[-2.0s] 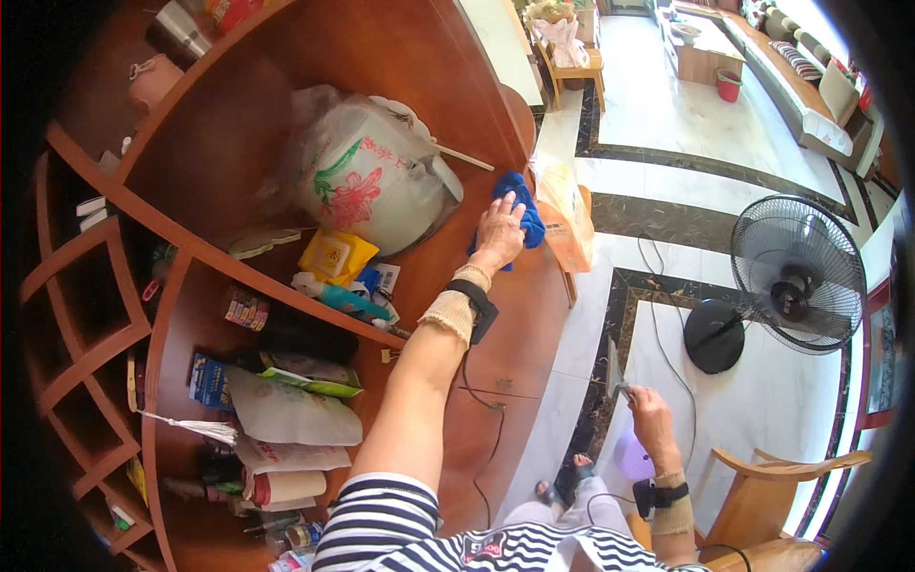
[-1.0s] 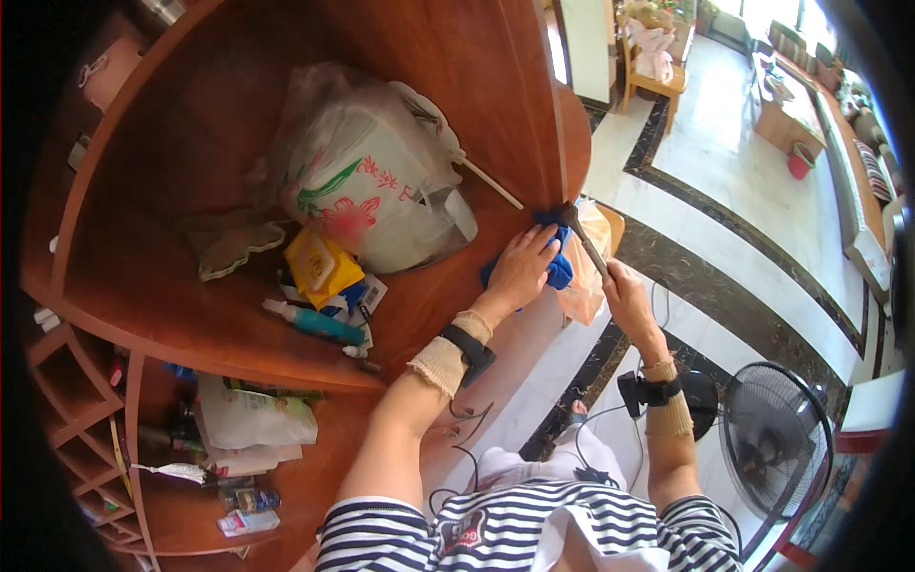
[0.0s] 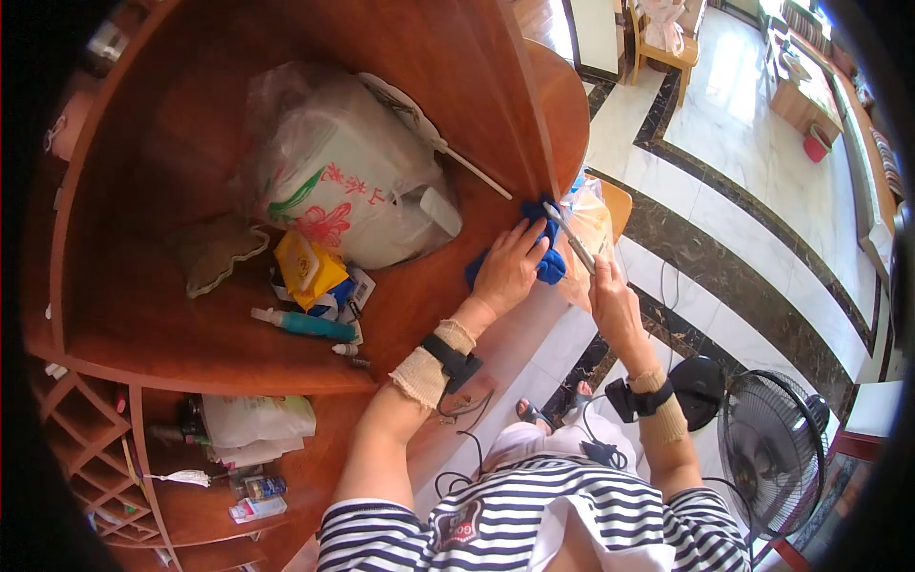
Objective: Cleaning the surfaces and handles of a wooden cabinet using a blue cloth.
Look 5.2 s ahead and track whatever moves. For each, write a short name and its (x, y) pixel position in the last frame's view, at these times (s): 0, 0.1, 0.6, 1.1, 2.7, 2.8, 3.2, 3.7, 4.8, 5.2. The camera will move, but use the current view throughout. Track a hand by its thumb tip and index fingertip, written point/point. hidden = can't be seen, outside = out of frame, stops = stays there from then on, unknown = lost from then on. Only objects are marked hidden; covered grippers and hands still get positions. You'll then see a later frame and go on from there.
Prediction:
blue cloth: (543, 250) (543, 250) (539, 252) (520, 265) (589, 361) (587, 369) (624, 419) (710, 392) (721, 395) (699, 410)
metal scraper with black grip: (580, 250) (577, 251) (572, 256) (627, 255) (585, 322) (583, 327) (628, 387) (707, 365) (722, 384) (702, 395)
black pedestal fan: (769, 450) (769, 450) (769, 450) (769, 450) (769, 450) (769, 450) (769, 450) (769, 450) (761, 442) (749, 448)
left hand: (533, 267)/(545, 236) (534, 265)/(544, 232) (530, 264)/(537, 231) (509, 286)/(511, 251) (607, 321)/(616, 325) (606, 327)/(615, 329) (645, 399)/(638, 401) (716, 378)/(742, 351) (753, 390)/(755, 369) (734, 406)/(738, 374)
right hand: (591, 280)/(594, 254) (591, 283)/(595, 259) (584, 287)/(583, 269) (632, 280)/(629, 266) (599, 359)/(603, 327) (597, 367)/(602, 335) (746, 511)/(758, 499) (752, 544)/(759, 539) (744, 524)/(765, 519) (755, 536)/(758, 515)

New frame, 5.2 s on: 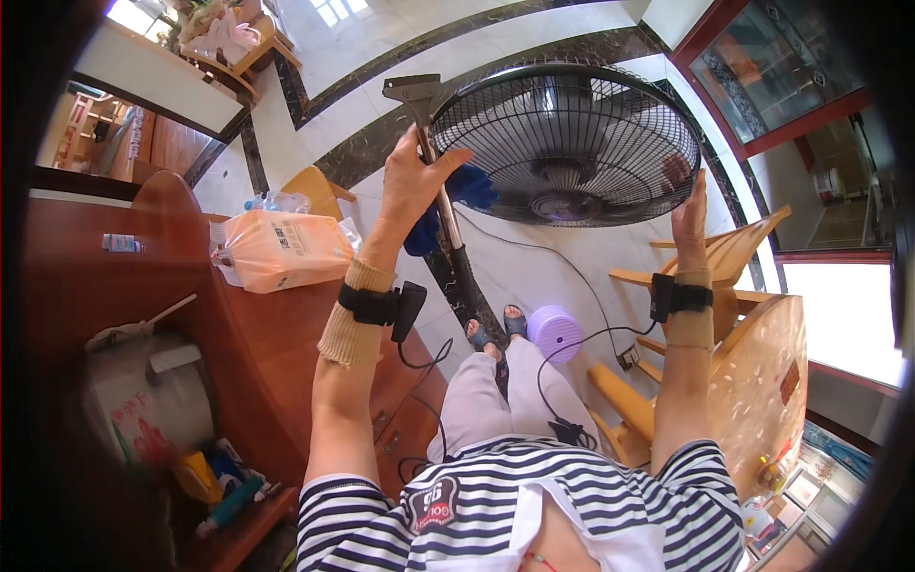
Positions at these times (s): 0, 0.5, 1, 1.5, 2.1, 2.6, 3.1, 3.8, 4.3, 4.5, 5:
blue cloth: (455, 197) (447, 246) (422, 404) (456, 524) (480, 567) outside outside outside outside outside outside
metal scraper with black grip: (437, 189) (423, 247) (404, 411) (441, 532) outside outside outside outside outside outside outside
black pedestal fan: (563, 147) (550, 179) (510, 288) (494, 408) (507, 464) (526, 480) (522, 476) (525, 408) (531, 537) stops
left hand: (467, 154)/(443, 136) (451, 200)/(420, 180) (416, 376)/(381, 355) (439, 516)/(412, 507) (468, 565)/(438, 557) outside/(448, 569) outside/(439, 561) outside outside outside outside
right hand: (699, 171)/(677, 161) (691, 192)/(665, 178) (659, 253)/(631, 240) (630, 339)/(597, 332) (627, 409)/(598, 398) (642, 441)/(616, 430) (637, 457)/(615, 440) (668, 431)/(652, 404) outside outside outside

